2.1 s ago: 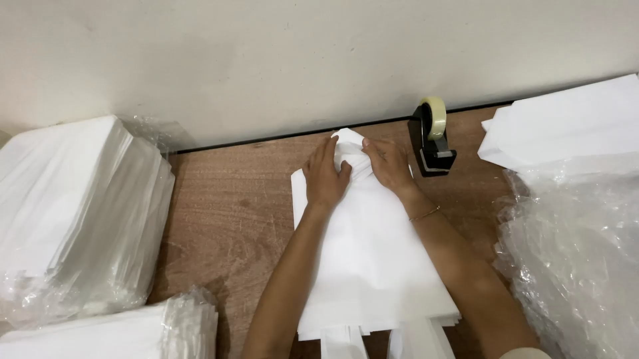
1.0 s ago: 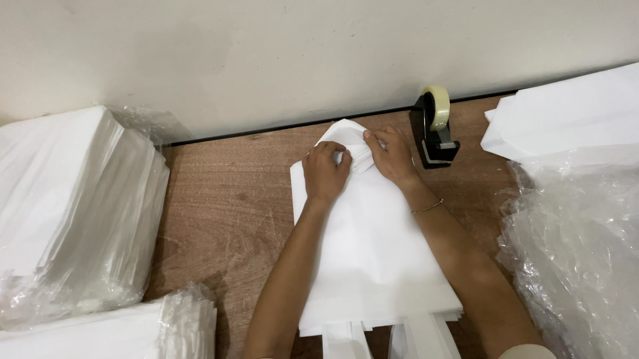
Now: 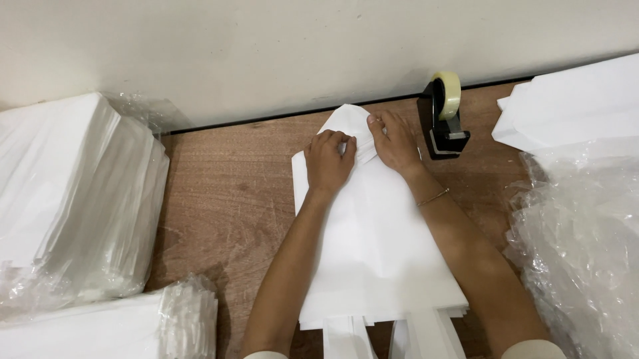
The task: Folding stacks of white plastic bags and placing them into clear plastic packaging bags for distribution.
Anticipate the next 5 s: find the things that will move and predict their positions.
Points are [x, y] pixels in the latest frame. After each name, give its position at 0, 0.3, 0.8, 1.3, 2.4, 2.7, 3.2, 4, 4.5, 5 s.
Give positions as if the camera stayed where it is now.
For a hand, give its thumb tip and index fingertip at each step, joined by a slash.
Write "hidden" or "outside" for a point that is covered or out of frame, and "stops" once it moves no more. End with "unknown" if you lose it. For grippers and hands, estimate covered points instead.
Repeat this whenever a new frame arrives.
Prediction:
left hand: [353, 139]/[351, 143] [350, 141]/[338, 120] [350, 146]/[350, 137] [351, 135]/[349, 147] [350, 146]/[347, 125] [351, 149]/[350, 146] [350, 138]/[347, 148] [350, 148]/[353, 143] [352, 140]/[350, 146] [351, 145]/[349, 147]
right hand: [371, 113]/[372, 124] [373, 115]/[369, 131] [378, 114]/[371, 134] [367, 115]/[372, 136] [374, 116]/[365, 135] [370, 120]/[370, 125] [368, 120]/[366, 129] [369, 115]/[369, 125] [372, 112]/[369, 131] [368, 113]/[367, 132]

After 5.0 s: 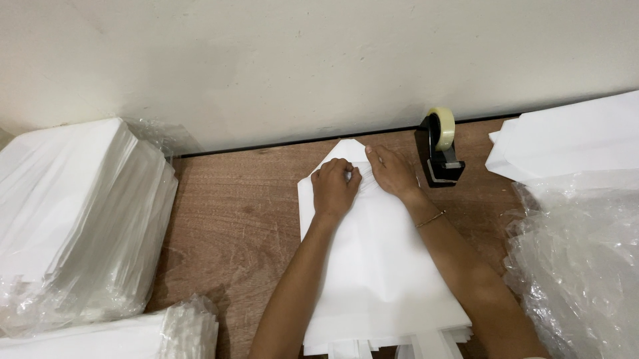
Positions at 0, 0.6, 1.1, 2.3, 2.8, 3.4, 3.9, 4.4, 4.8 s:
left hand: [355, 172]/[352, 174] [355, 170]/[352, 172] [354, 169]/[342, 148] [354, 172]/[354, 172] [354, 168]/[348, 162] [352, 174]/[352, 172] stops

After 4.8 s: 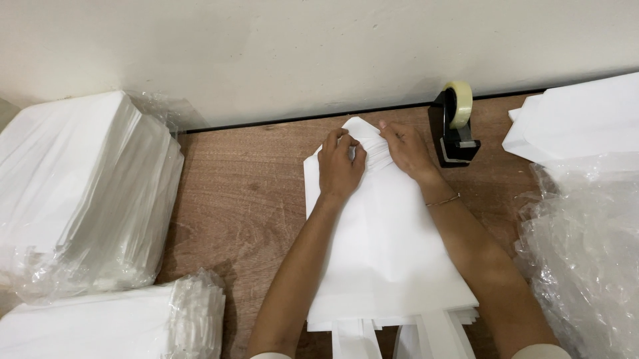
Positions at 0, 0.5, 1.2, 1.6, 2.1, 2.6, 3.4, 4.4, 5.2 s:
right hand: [383, 117]/[383, 146] [386, 119]/[374, 138] [381, 116]/[379, 134] [379, 119]/[379, 142] [382, 118]/[373, 137] [381, 127]/[380, 139] [378, 125]/[378, 140] stops

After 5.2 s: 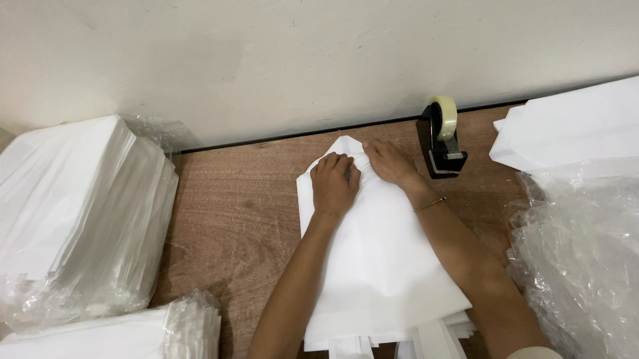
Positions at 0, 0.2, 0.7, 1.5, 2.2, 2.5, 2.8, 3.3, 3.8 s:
left hand: [353, 168]/[352, 162] [353, 167]/[352, 162] [352, 166]/[351, 162] [354, 172]/[353, 164] [348, 165]/[338, 151] [361, 178]/[354, 161] [360, 178]/[355, 161] [315, 176]/[296, 156] [313, 201]/[301, 188]
right hand: [367, 140]/[367, 158] [369, 138]/[370, 156] [365, 136]/[362, 159] [370, 138]/[360, 157] [366, 147]/[373, 134] [360, 166]/[359, 154] [360, 168]/[359, 155] [400, 166]/[402, 146] [435, 184]/[430, 170]

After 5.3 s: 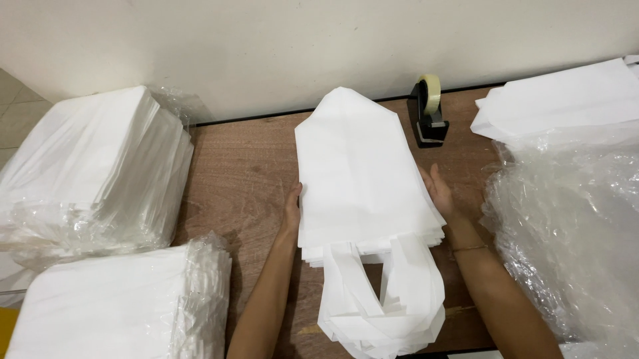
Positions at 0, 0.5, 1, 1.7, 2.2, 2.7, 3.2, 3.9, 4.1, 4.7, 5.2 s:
stack of white tote bags: [363, 193] [367, 182] [368, 190] [370, 190] [370, 187] [368, 187] [374, 186] [384, 181] [384, 179] [384, 181] [393, 188]
left hand: [301, 183]/[299, 173] [311, 171]/[305, 157] [318, 176]/[309, 159] [327, 174]/[310, 174] [326, 171]/[310, 171] [314, 172]/[303, 159] [319, 170]/[308, 155] [334, 168]/[321, 151] [337, 168]/[322, 151] [389, 150]/[380, 132] [392, 152]/[385, 130]
right hand: [439, 165]/[409, 160] [442, 152]/[409, 148] [446, 163]/[413, 158] [420, 159]/[408, 162] [412, 161]/[410, 160] [419, 168]/[415, 154] [424, 168]/[417, 152] [430, 166]/[427, 148] [426, 166]/[426, 147] [376, 214]/[379, 188] [418, 207]/[412, 184]

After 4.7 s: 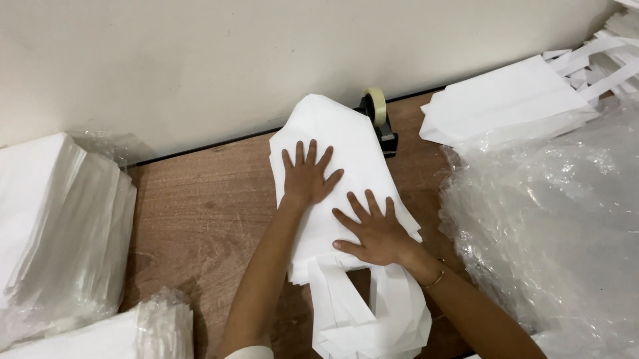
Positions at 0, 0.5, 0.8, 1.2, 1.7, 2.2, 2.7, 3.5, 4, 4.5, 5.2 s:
clear plastic packaging bag: hidden [612, 232] [612, 232] [612, 232] [616, 246] outside outside outside [580, 146] [160, 218] [202, 229]
left hand: [341, 171]/[330, 151] [344, 172]/[335, 149] [461, 200]/[468, 168] [544, 307]/[579, 297] [596, 253]/[597, 248] outside [595, 163]/[594, 160] outside [552, 148]/[601, 185] [242, 351]/[258, 354] [291, 285]/[280, 245]
right hand: [334, 244]/[335, 212] [372, 235]/[365, 208] [541, 247]/[547, 215] outside outside [637, 297]/outside [487, 252]/[508, 213] [504, 244]/[521, 206] [533, 120]/[504, 101] [136, 177]/[135, 182] [266, 233]/[257, 220]

